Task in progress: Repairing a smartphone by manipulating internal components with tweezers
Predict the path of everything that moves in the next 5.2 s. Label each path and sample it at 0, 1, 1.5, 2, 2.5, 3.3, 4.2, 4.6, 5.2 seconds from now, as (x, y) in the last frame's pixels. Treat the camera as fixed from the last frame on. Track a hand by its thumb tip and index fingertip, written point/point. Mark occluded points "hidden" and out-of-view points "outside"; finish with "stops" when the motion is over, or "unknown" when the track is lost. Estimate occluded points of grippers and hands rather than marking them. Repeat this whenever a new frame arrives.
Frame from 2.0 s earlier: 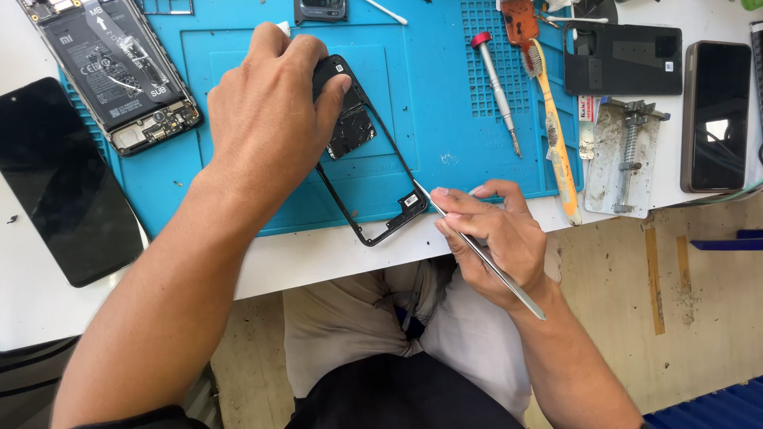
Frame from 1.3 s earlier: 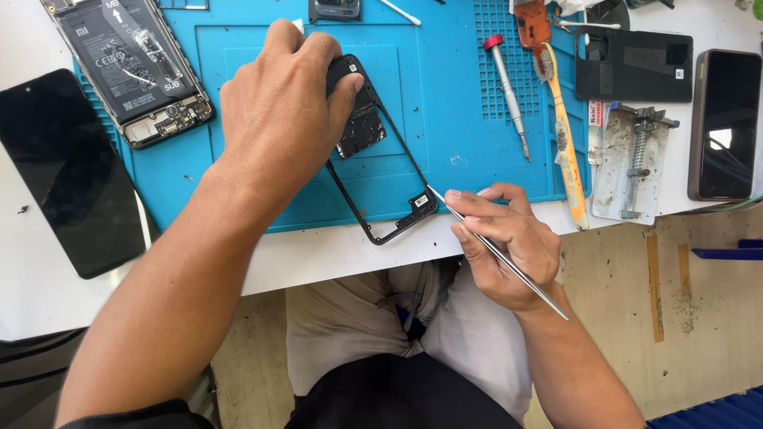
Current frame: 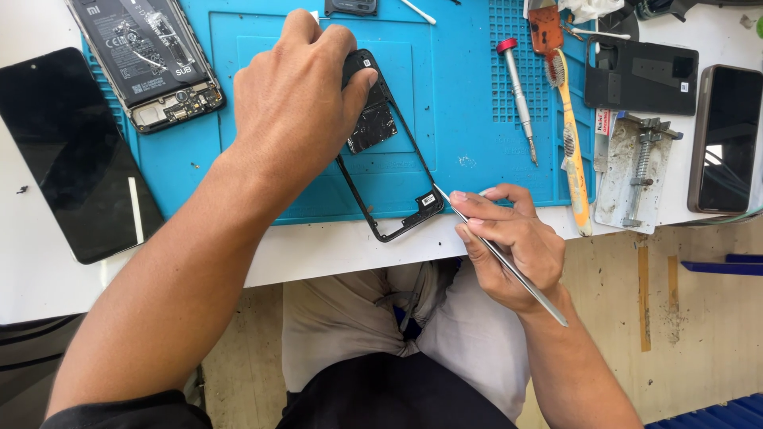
metal tweezers: (501, 254) (480, 231) (491, 243) (477, 229) (491, 237) (485, 233) (492, 236) (479, 224) (495, 231)
right hand: (460, 228)/(473, 230) (442, 201)/(453, 204) (451, 214)/(465, 217) (436, 197)/(449, 201) (452, 207)/(464, 212) (441, 202)/(456, 206) (448, 206)/(463, 208) (438, 194)/(450, 197) (449, 201)/(465, 206)

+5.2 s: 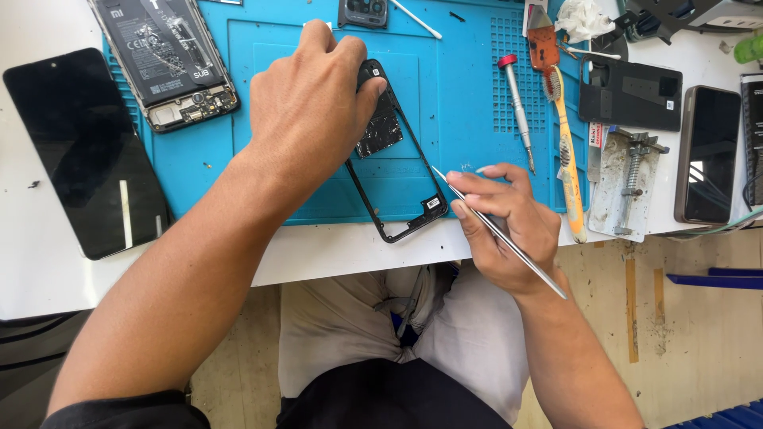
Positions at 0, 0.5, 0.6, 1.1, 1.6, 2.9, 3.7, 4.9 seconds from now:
black plastic phone midframe: (389, 151) (389, 151) (389, 151) (389, 151) (389, 151) (406, 133) (431, 152) (407, 157)
metal tweezers: (498, 232) (490, 230) (488, 227) (501, 229) (493, 231) (551, 188) (562, 178) (593, 246)
left hand: (381, 81)/(346, 74) (381, 81)/(346, 74) (381, 81)/(346, 72) (379, 81)/(344, 74) (380, 80)/(346, 75) (412, 61)/(402, 44) (461, 158)/(484, 118) (415, 111)/(490, 128)
right hand: (454, 203)/(470, 208) (450, 204)/(463, 206) (446, 201)/(460, 203) (454, 202)/(470, 206) (450, 205)/(465, 207) (466, 179)/(469, 169) (462, 172)/(465, 181) (516, 243)/(502, 266)

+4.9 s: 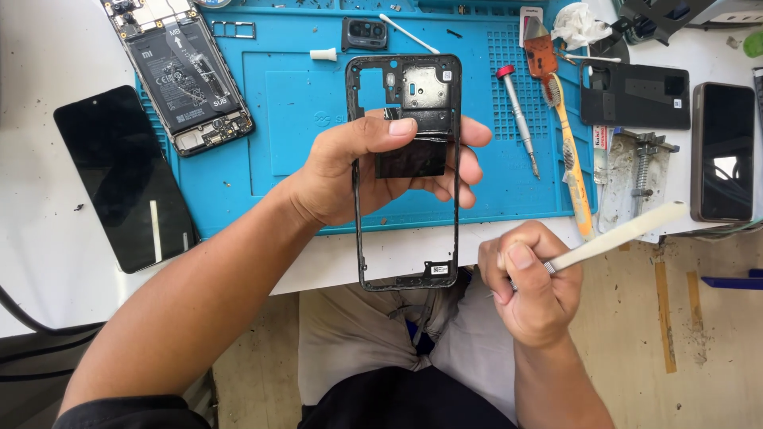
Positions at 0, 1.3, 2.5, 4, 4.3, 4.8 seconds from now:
metal tweezers: (593, 248) (557, 256) (513, 214) (508, 203) (504, 210) (503, 222)
left hand: (408, 129)/(484, 140) (410, 139)/(484, 141) (417, 147)/(486, 137) (419, 143)/(484, 125) (415, 138)/(481, 126) (412, 135)/(479, 120)
right hand: (516, 247)/(506, 271) (482, 271)/(468, 258) (454, 264)/(462, 233) (461, 249)/(466, 220) (455, 267)/(458, 223) (463, 279)/(453, 233)

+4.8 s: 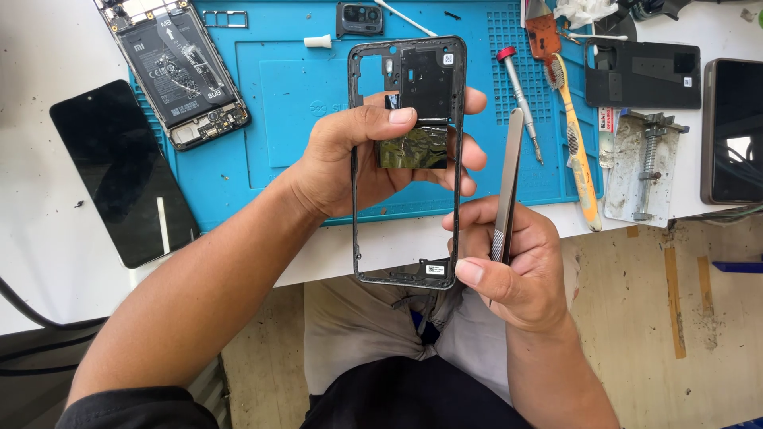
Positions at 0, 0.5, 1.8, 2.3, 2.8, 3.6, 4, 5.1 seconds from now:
black plastic phone midframe: (405, 164) (408, 169) (419, 171) (419, 170) (423, 169) (423, 164) (425, 162) (414, 158)
metal tweezers: (504, 209) (501, 211) (497, 199) (497, 206) (507, 202) (498, 193) (490, 194) (517, 229)
left hand: (407, 120)/(478, 104) (412, 126)/(482, 114) (432, 145)/(489, 125) (433, 142)/(487, 122) (435, 143)/(486, 119) (442, 138)/(481, 117) (442, 133)/(475, 110) (416, 119)/(478, 97)
right hand: (464, 267)/(454, 221) (466, 264)/(457, 235) (468, 224)/(462, 233) (470, 222)/(457, 224) (478, 217)/(463, 224) (472, 205)/(467, 217) (474, 199)/(476, 203) (483, 256)/(470, 248)

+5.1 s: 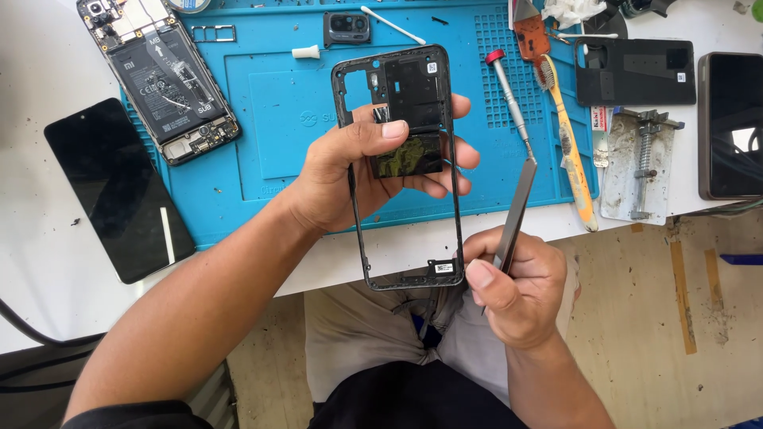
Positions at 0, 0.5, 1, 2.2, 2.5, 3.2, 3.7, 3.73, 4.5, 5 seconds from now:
black plastic phone midframe: (402, 169) (419, 176) (419, 183) (412, 181) stops
metal tweezers: (509, 236) (509, 236) (538, 208) (540, 229) (541, 228) (518, 241) (510, 238) (512, 241) (501, 231) (501, 226)
left hand: (399, 133)/(464, 107) (394, 83)/(406, 49) (391, 105)/(387, 99) (424, 135)/(395, 95) (425, 136)/(397, 93) (424, 138)/(394, 97) (423, 137)/(391, 100) (423, 137)/(390, 101) stops
right hand: (475, 265)/(463, 256) (476, 257)/(474, 269) (515, 219)/(492, 216) (497, 206)/(510, 206) (500, 209)/(514, 210) (486, 206)/(502, 222) (479, 206)/(496, 220) (481, 209)/(498, 223) (469, 201)/(482, 212) (466, 196)/(481, 210)

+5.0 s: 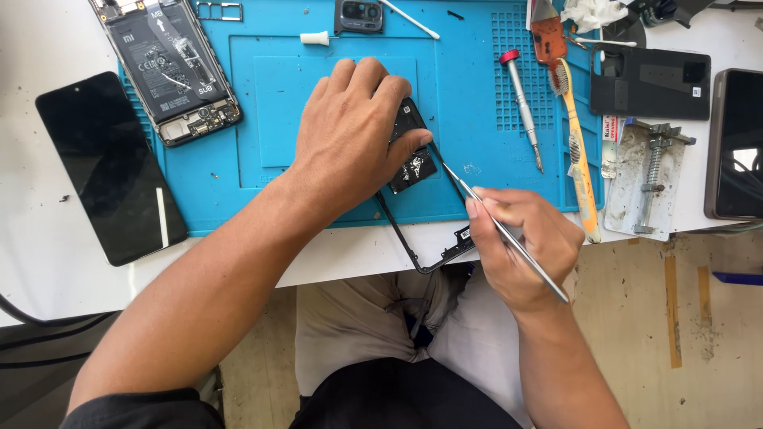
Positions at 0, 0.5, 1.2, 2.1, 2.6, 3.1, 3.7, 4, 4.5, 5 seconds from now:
metal tweezers: (505, 232) (502, 226) (496, 223) (516, 251) (506, 231) (494, 217) (498, 225) (493, 217) (504, 240) (490, 214)
right hand: (472, 199)/(486, 214) (469, 191)/(482, 203) (464, 191)/(478, 203) (477, 217)/(495, 228) (468, 196)/(486, 209) (462, 186)/(476, 195) (463, 190)/(479, 203) (460, 183)/(474, 195) (468, 203)/(483, 216) (458, 179)/(472, 193)

